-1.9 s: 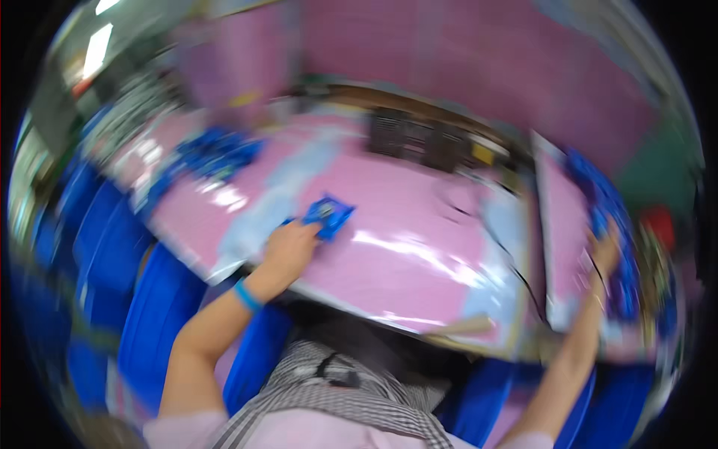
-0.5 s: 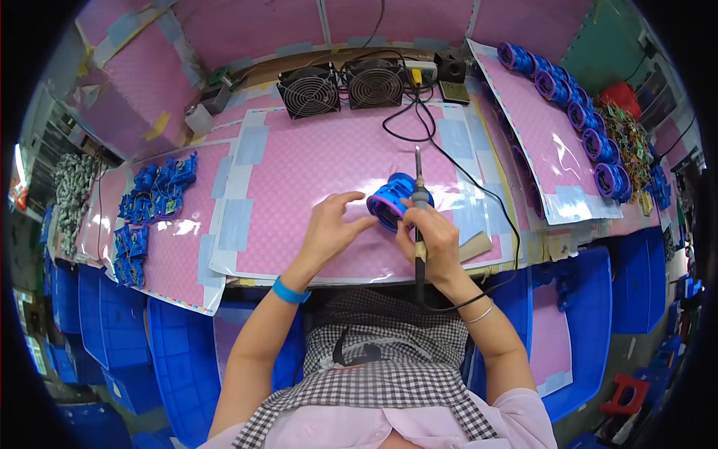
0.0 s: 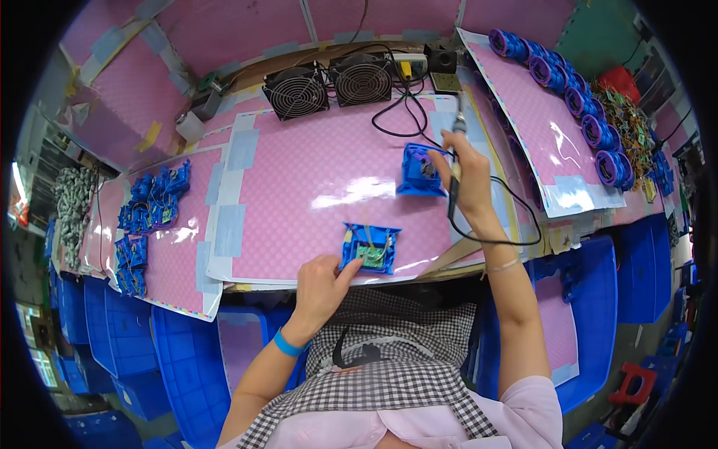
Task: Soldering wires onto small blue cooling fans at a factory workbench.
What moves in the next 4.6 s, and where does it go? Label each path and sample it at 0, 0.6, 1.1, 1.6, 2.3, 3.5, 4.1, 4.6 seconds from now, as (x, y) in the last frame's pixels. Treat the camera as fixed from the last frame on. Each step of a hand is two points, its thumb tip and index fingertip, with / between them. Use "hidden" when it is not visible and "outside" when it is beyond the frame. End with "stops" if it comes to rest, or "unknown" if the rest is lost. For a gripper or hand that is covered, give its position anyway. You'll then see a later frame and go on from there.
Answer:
soldering iron: (457, 159) (423, 218) (459, 229) (440, 232) (439, 231) (453, 228) stops
blue housing half with round motor: (422, 172) (383, 193) stops
left hand: (359, 262)/(334, 275) (368, 265)/(348, 275) (319, 208)/(335, 200) (350, 210)/(358, 202) (359, 209)/(364, 201) (385, 205)/(385, 200) (343, 208)/(339, 203) (379, 206)/(378, 201)
right hand: (431, 161)/(443, 154) (415, 221)/(411, 212) (459, 221)/(442, 213) (427, 226)/(424, 215) (427, 227)/(424, 216) (437, 223)/(437, 214) stops

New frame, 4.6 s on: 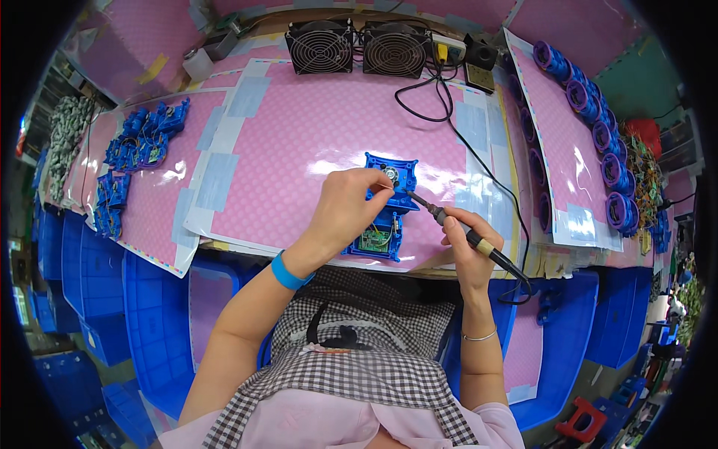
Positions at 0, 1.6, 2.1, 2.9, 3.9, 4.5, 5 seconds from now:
soldering iron: (462, 230) (470, 231) (463, 231) (480, 231) (454, 232) (446, 228) (500, 234)
right hand: (447, 220)/(447, 208) (458, 222)/(456, 210) (448, 222)/(449, 211) (471, 226)/(474, 211) (438, 224)/(440, 211) (430, 220)/(432, 207) (490, 230)/(492, 215)

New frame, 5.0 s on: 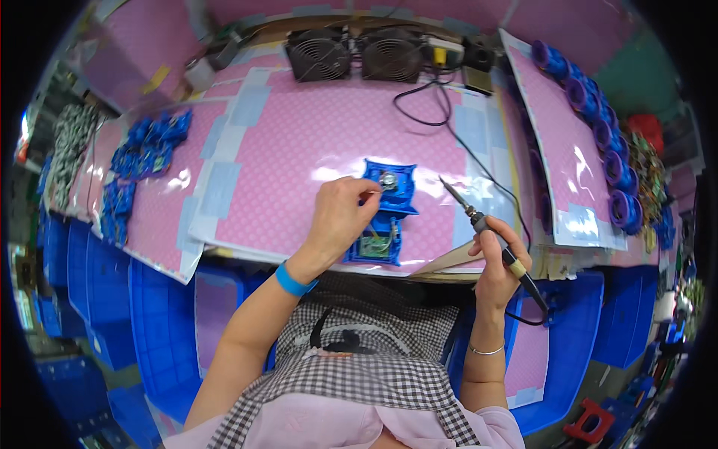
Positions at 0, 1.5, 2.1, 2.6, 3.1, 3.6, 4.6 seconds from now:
soldering iron: (492, 237) (521, 236) (462, 200) (425, 194) (458, 227) (467, 217) (452, 238)
blue wired housing assembly: (165, 143) (165, 143) (165, 143) (165, 143) (165, 143) (148, 144) (151, 144)
blue housing half with round motor: (389, 185) (156, 208) (138, 192) (121, 197) stops
blue housing half with circuit board: (376, 241) (140, 233) (135, 224) (115, 231) stops
blue housing half with round motor: hidden (471, 199) (410, 195) (369, 184) stops
pile of blue wired housings: (129, 169) (129, 169) (129, 169) (129, 169) (129, 169) (115, 180) (107, 182)
left hand: (373, 196)/(374, 190) (150, 226)/(154, 220) (145, 208)/(143, 200) (162, 164)/(186, 186) (233, 146)/(210, 109) (169, 139)/(156, 125) (107, 202)/(92, 210)
right hand: (483, 234)/(484, 218) (494, 224)/(508, 212) (437, 211)/(444, 197) (395, 207)/(404, 189) (430, 221)/(441, 223) (439, 209)/(448, 210) (425, 221)/(435, 230)

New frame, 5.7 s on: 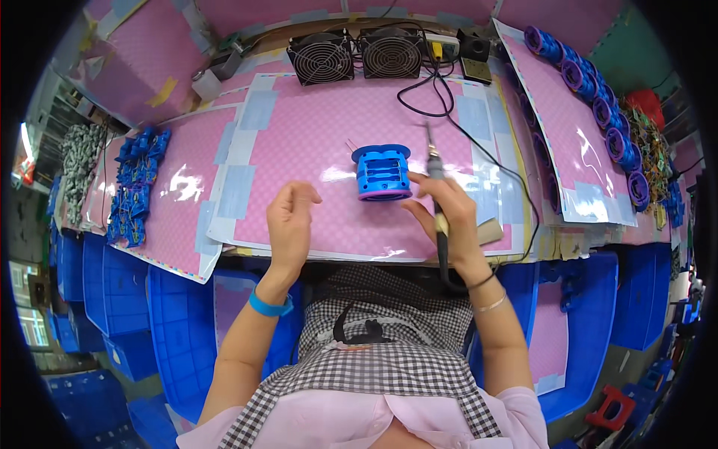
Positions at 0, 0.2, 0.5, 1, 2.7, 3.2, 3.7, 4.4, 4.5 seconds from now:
soldering iron: (439, 200) (418, 185) (406, 175) (444, 148) (451, 223) (449, 224) (460, 219) stops
blue housing half with round motor: (381, 173) (380, 169) (373, 173) (402, 177) (391, 174) stops
blue housing half with circuit board: hidden (383, 197) (372, 201) (362, 226) (378, 226) stops
left hand: (308, 186)/(320, 192) (363, 201)/(352, 197) (363, 206)/(351, 210) (343, 249)/(332, 250) (370, 181)/(373, 175) (376, 181)/(379, 174) (392, 181)/(397, 179) (341, 165)/(344, 158) (324, 173)/(324, 168)
right hand: (413, 201)/(424, 193) (403, 194)/(405, 181) (397, 192)/(397, 176) (424, 149)/(434, 141) (436, 214)/(434, 202) (434, 215)/(434, 201) (446, 212)/(445, 200) stops

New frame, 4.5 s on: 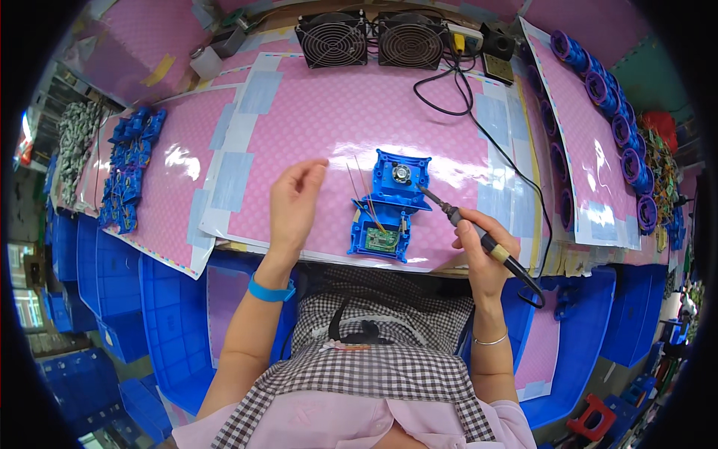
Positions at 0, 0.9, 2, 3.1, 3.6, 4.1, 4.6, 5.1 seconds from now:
soldering iron: (476, 231) (475, 231) (472, 234) (495, 237) (459, 232) (456, 230) (519, 231) (643, 182)
blue housing half with circuit board: (379, 235) (379, 235) (379, 235) (379, 235) (379, 235) (379, 235) (379, 235) (400, 227)
left hand: (328, 170)/(328, 164) (399, 196)/(399, 189) (395, 191)/(395, 184) (342, 179)/(336, 183) (385, 178)/(383, 175) (382, 187)/(382, 181) (380, 184)/(377, 178) (407, 218)/(389, 208)
right hand: (462, 223)/(462, 210) (461, 220)/(461, 206) (457, 223)/(458, 210) (484, 228)/(484, 212) (439, 219)/(443, 203) (436, 219)/(438, 205) (510, 217)/(511, 201) (636, 164)/(651, 171)

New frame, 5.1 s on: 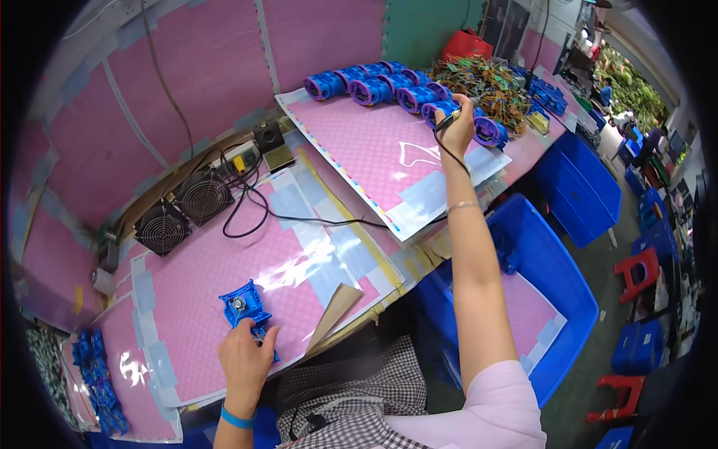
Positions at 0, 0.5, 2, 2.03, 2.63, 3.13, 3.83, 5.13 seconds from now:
soldering iron: (455, 114) (476, 124) (287, 235) (285, 240) (286, 294) (270, 348) (280, 303) (302, 302)
blue housing half with round motor: (242, 305) (157, 319) (102, 329) stops
blue housing half with circuit board: (261, 340) (154, 362) (105, 358) stops
blue housing half with round motor: hidden hidden (240, 267) (240, 267) (240, 267) (240, 267) (241, 299) (243, 295)
blue housing half with circuit board: hidden hidden (252, 324) (251, 329) (251, 329) (251, 329) (259, 339) (257, 338)
left hand: (268, 329)/(254, 330) (169, 339)/(169, 339) (233, 344)/(228, 336) (227, 356)/(225, 343) (191, 348)/(202, 321) (235, 378)/(210, 333) (249, 353)/(244, 367) (230, 317)/(232, 310)
right hand: (437, 110)/(454, 97) (469, 116)/(477, 109) (263, 240)/(269, 228) (264, 248)/(268, 236) (272, 311)/(272, 307) (250, 360)/(252, 349) (275, 315)/(268, 309) (287, 302)/(283, 292)

